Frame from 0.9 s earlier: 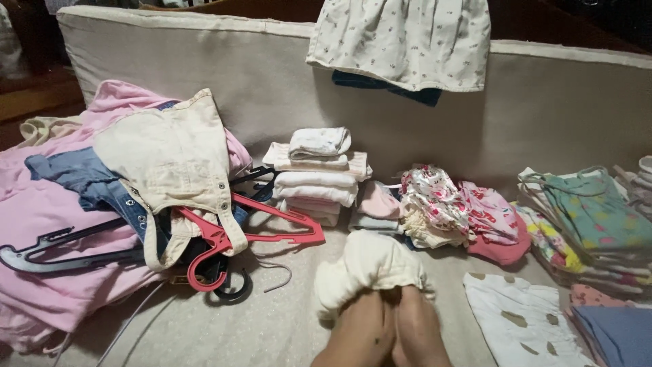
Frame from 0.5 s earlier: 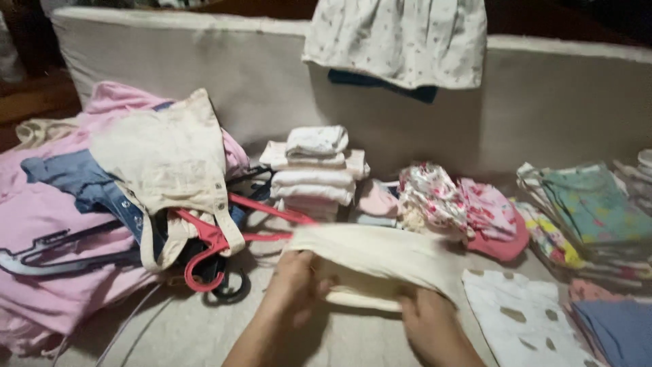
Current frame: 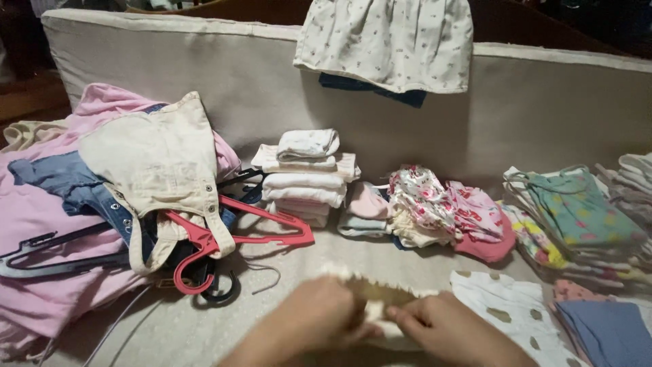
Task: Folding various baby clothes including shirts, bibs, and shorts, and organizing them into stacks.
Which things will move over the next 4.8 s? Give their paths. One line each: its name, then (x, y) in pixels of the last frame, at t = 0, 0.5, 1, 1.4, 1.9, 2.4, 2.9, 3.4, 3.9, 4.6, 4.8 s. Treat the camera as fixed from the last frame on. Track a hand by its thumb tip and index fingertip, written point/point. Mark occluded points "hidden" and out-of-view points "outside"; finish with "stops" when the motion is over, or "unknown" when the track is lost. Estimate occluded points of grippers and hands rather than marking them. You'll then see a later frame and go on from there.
cream baby bloomers: (375, 301) (380, 272) (362, 361) outside (357, 265) (358, 313) (361, 312) (357, 307) (365, 301) (375, 298) (375, 301)
left hand: (366, 335)/(344, 325) (354, 284)/(315, 278) (365, 300)/(348, 306) (336, 306)/(326, 301) (304, 262)/(303, 243) (309, 308)/(309, 302) (352, 275)/(343, 284) (344, 277)/(343, 301) (363, 281)/(348, 248) (358, 277)/(351, 247) (356, 278)/(347, 253)
right hand: (395, 317)/(403, 325) (409, 278)/(411, 284) (419, 310)/(405, 315) (389, 328)/(367, 288) (411, 282)/(411, 272) unknown

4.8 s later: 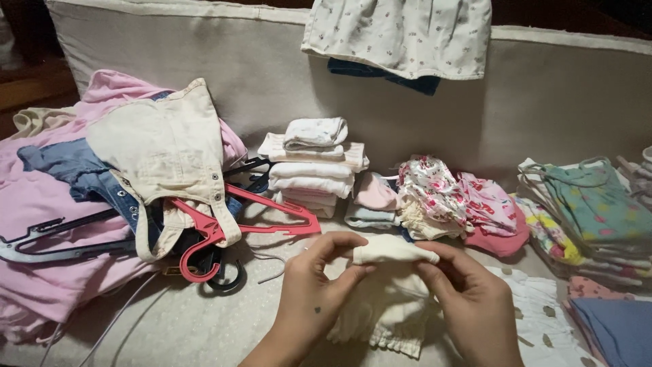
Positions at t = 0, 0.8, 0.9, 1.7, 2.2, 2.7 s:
cream baby bloomers: (387, 294) (363, 308) (363, 308) (347, 314) (369, 316) (382, 325)
left hand: (368, 269)/(360, 243) (314, 250)/(309, 252) (316, 265)/(317, 269) (318, 283)/(323, 273) (313, 311)/(328, 304) (324, 348)/(330, 333)
right hand: (423, 270)/(419, 248) (410, 261)/(411, 240) (398, 269)/(394, 249) (363, 316)/(374, 272) outside/(377, 349) (438, 366)/(429, 356)

